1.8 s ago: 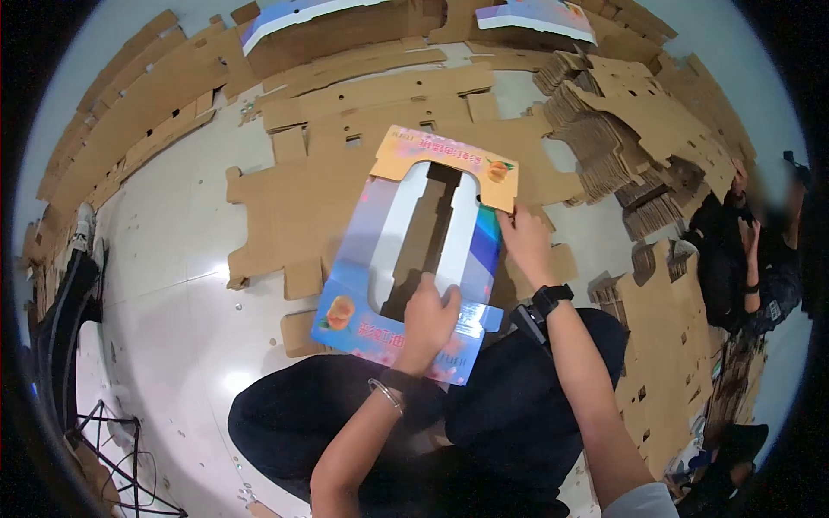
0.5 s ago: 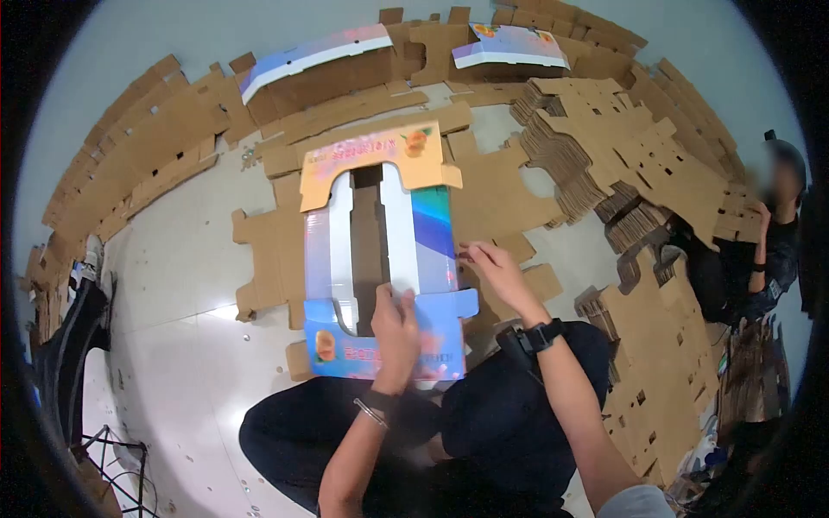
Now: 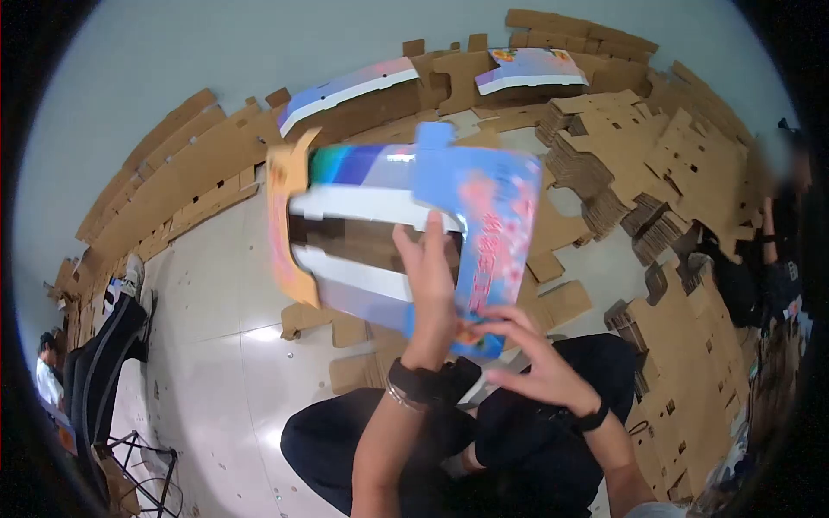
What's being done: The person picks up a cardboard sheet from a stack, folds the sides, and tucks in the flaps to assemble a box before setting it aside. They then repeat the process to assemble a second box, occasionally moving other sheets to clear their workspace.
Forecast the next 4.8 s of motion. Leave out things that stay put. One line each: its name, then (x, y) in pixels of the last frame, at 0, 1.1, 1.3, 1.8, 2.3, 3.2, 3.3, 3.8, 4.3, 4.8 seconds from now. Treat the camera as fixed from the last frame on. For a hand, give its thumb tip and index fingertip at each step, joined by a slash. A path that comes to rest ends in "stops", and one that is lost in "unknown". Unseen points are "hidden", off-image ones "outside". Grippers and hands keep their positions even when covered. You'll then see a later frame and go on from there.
blue and orange printed cardboard box: (399, 243) (444, 297) (438, 293) (429, 292) (440, 278) (436, 279) (436, 278) (439, 279) (439, 287) (437, 276)
left hand: (434, 219)/(415, 216) (439, 345)/(419, 320) (440, 352)/(421, 326) (444, 340)/(417, 318) (438, 329)/(424, 316) (439, 325)/(421, 319) (440, 325)/(421, 319) (435, 326)/(419, 319) (443, 329)/(436, 310) (390, 348)/(384, 334)
right hand: (493, 371)/(482, 335) (497, 331)/(486, 319) (497, 338)/(483, 329) (503, 319)/(493, 311) (437, 365)/(439, 348) (440, 367)/(444, 359) (440, 367)/(443, 356) (438, 374)/(447, 366) (467, 329)/(462, 311) (519, 338)/(517, 319)

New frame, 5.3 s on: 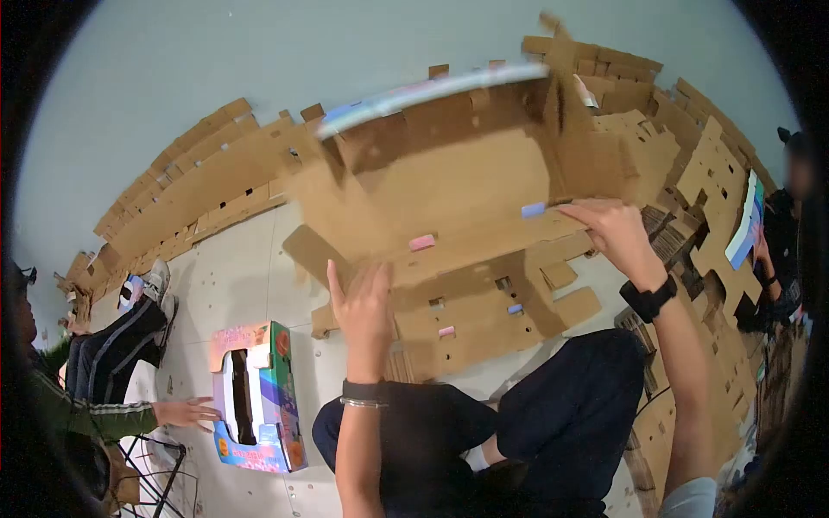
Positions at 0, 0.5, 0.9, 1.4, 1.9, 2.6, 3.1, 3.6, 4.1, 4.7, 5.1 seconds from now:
blue and orange printed cardboard box: (453, 188) (458, 238) (460, 259) (448, 213) (449, 252) (444, 256) (444, 255) (447, 258) (447, 258) (440, 259) (435, 259)
left hand: (382, 286)/(386, 268) (411, 311)/(403, 312) (419, 338)/(414, 339) (364, 258)/(363, 218) (400, 352)/(392, 328) (383, 371)/(374, 355) (380, 371)/(374, 358) (377, 383)/(374, 354) (374, 375)/(372, 364) (369, 376)/(359, 377) (352, 376)/(337, 368)
right hand: (589, 230)/(567, 212) (559, 283)/(555, 267) (569, 313)/(564, 303) (597, 185)/(574, 151) (536, 314)/(536, 303) (521, 332)/(517, 305) (524, 346)/(516, 315) (513, 333)/(512, 316) (519, 347)/(513, 319) (511, 349)/(507, 329) (434, 375)/(433, 352)

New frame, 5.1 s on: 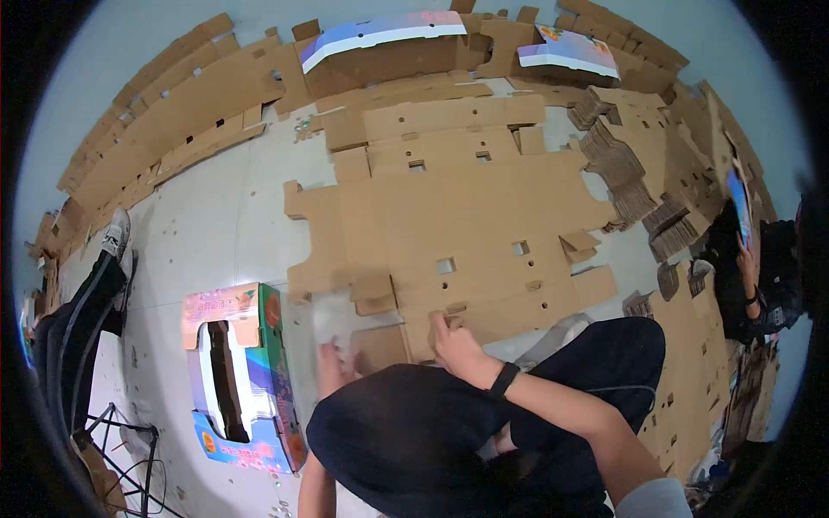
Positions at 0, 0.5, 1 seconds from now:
blue and orange printed cardboard box: (460, 216) (480, 218) (480, 218)
printed cardboard box with green side: (238, 376) (236, 378) (299, 166)
left hand: (350, 354)/(330, 342) (260, 397)/(248, 404) (344, 271)/(295, 235)
right hand: (447, 353)/(448, 327) (454, 375)/(447, 347) (596, 349)/(589, 304)

